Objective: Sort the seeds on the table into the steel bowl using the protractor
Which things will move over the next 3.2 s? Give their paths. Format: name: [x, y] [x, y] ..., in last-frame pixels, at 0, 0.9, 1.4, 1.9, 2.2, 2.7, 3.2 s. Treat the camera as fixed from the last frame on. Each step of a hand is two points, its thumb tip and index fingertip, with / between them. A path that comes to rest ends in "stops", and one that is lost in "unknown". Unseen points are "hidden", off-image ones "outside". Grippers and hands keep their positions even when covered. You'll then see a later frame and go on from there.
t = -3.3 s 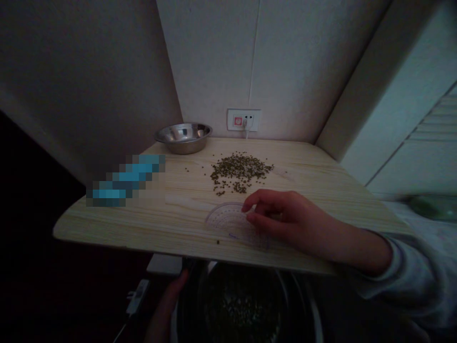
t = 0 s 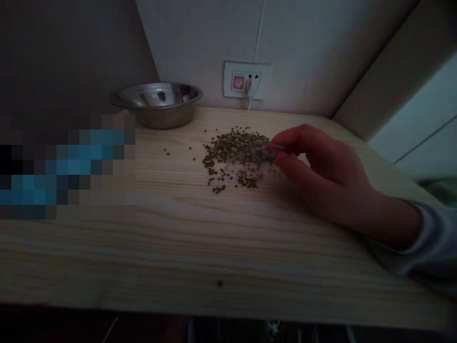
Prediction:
clear plastic protractor: [258, 166] [270, 169] [278, 176] [283, 192] [296, 198] [316, 214] [318, 205]
right hand: [280, 161]/[267, 154] [286, 166]/[262, 153] [300, 171]/[271, 158] [309, 186]/[275, 171] [318, 194]/[291, 179] [330, 202]/[307, 193] [337, 194]/[311, 181]

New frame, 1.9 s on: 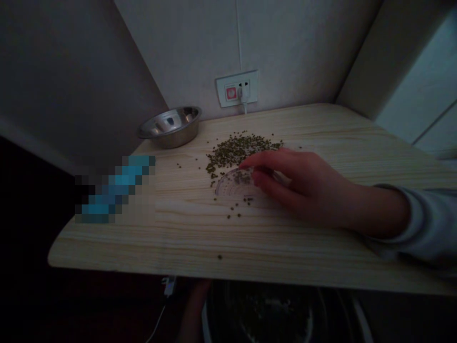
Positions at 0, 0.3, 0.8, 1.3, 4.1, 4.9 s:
clear plastic protractor: [246, 185] [258, 188] [274, 198] [275, 191] [264, 214] [269, 210]
large steel bowl with seeds: [282, 314] [287, 323] [292, 334] [295, 338] hidden [279, 341]
left hand: [205, 264]/[213, 248] [211, 273]/[222, 255] [216, 291]/[223, 281] [222, 294]/[225, 286] unknown
right hand: [260, 179]/[242, 171] [270, 183]/[254, 175] [280, 188]/[268, 183] [283, 181]/[270, 174] [275, 205]/[253, 198] [273, 198]/[256, 193]

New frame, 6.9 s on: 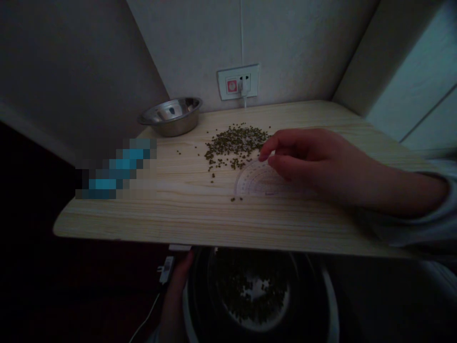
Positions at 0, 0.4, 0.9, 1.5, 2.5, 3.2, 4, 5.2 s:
clear plastic protractor: [270, 179] [263, 200] [282, 194] [279, 183] [280, 188] [278, 181] [276, 181] [266, 191]
right hand: [271, 163]/[262, 165] [268, 185]/[262, 188] [284, 182]/[288, 183] [281, 174]/[285, 177] [282, 178]/[283, 180] [276, 171]/[278, 174] [275, 170]/[277, 174] [271, 177]/[270, 181]

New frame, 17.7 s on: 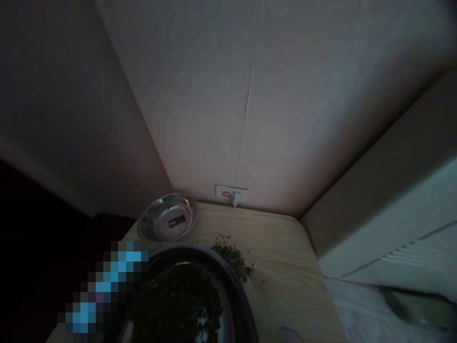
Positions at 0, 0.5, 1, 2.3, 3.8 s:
clear plastic protractor: [290, 335] [290, 335] [299, 328] outside outside

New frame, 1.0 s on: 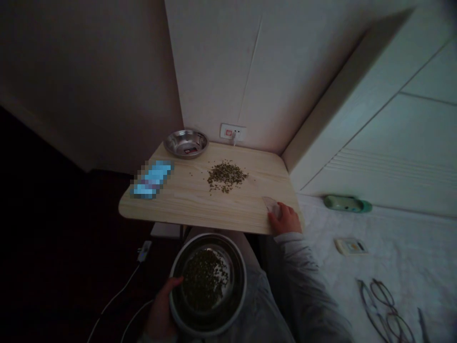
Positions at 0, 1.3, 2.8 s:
clear plastic protractor: [272, 207] [262, 225] [261, 229]
large steel bowl with seeds: [208, 283] [220, 266] [222, 267]
left hand: [189, 282]/[189, 282] [201, 259]/[200, 255] [204, 258]/[207, 256]
right hand: [271, 214]/[277, 205] [264, 232]/[268, 218] [260, 233]/[262, 221]

